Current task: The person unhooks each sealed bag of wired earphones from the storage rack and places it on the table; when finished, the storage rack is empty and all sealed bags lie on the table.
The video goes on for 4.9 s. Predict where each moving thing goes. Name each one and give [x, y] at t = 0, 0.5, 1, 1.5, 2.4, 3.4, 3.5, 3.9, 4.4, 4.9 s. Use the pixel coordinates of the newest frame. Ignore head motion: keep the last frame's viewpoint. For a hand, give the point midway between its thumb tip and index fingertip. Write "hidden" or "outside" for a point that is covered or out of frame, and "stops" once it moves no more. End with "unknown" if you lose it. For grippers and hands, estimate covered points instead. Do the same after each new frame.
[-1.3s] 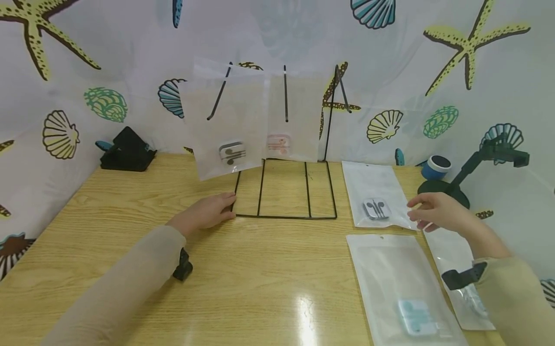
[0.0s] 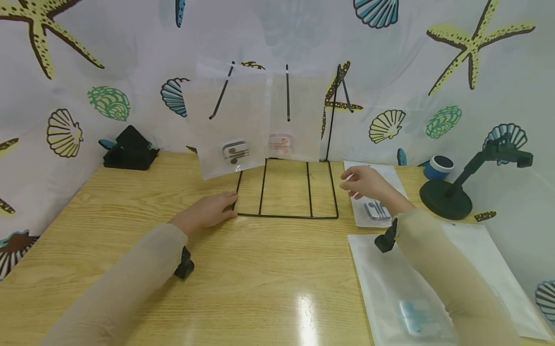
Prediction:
clear bag with pink earphones: [293, 115] [293, 115] [293, 115] [293, 115] [293, 115] [293, 117] [293, 117] [294, 120] [295, 124] [296, 129]
right hand: [319, 181] [311, 166] [311, 150] [309, 126] [301, 110] [299, 113] [300, 113] [301, 114] [302, 118] [301, 125]

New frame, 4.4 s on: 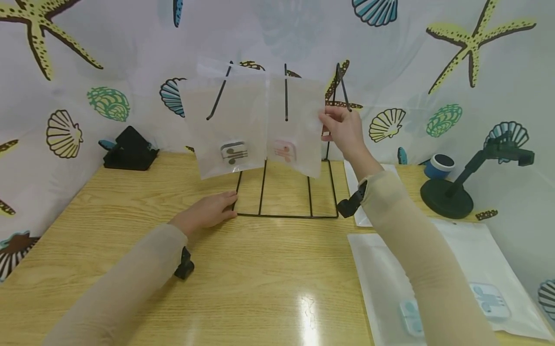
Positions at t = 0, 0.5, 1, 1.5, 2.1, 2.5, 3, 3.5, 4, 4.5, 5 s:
clear bag with pink earphones: [295, 123] [295, 129] [296, 137] [297, 143] [298, 150] [299, 156] [301, 163] [304, 173] [307, 199] [302, 231] [306, 254]
right hand: [301, 118] [300, 124] [302, 129] [303, 135] [304, 140] [306, 145] [311, 153] [317, 160] [320, 180] [316, 205] [319, 217]

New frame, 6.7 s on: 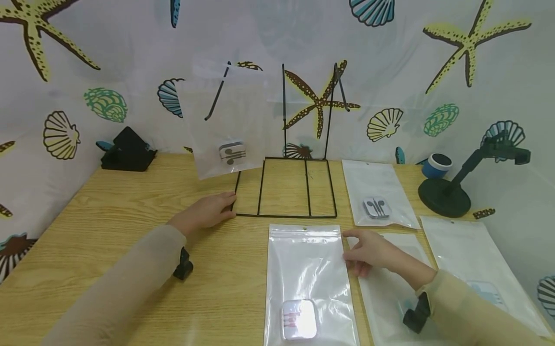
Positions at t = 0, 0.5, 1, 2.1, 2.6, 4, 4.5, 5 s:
right hand: [321, 237] [331, 209] [326, 199] [304, 212] stops

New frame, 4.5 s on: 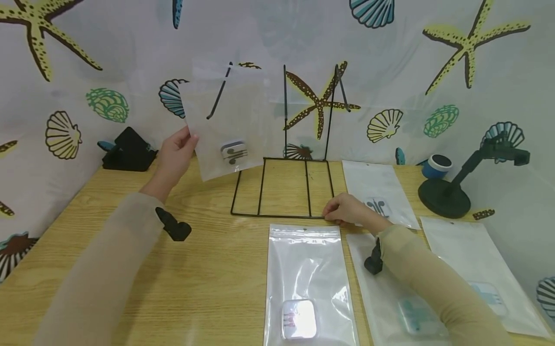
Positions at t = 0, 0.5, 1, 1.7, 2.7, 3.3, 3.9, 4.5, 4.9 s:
clear bag with black earphones: [227, 127] [224, 131] [223, 137] [217, 155] [213, 183] [209, 219] [217, 240] [215, 264] [217, 275]
left hand: [193, 132] [189, 135] [187, 138] [180, 151] [178, 176] [176, 205] [185, 225] [186, 241] [187, 252]

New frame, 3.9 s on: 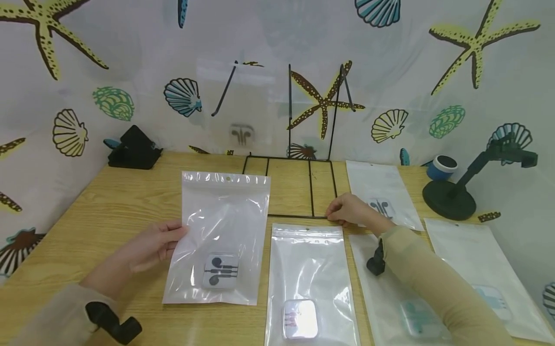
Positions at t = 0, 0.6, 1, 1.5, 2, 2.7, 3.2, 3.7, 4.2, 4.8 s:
clear bag with black earphones: [220, 238] [218, 262] [220, 273] stops
left hand: [189, 223] [190, 238] [190, 249] [182, 257] [182, 229] [181, 158] [191, 111] [194, 104] [196, 104] [205, 108]

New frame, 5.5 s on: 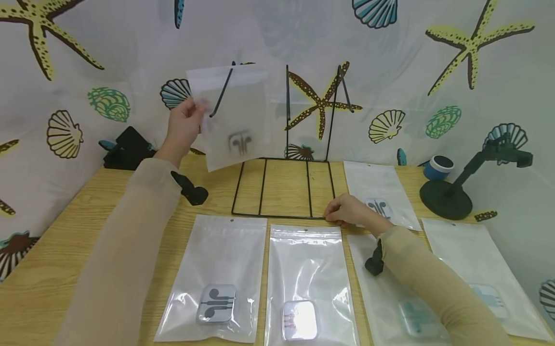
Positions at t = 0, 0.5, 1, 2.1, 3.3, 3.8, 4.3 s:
frosted bag with black earphones: [232, 114] [231, 121] [230, 130] [220, 157] [162, 179] [119, 212] [117, 236]
left hand: [201, 112] [202, 115] [198, 120] [184, 143] [126, 163] [90, 184] [96, 203]

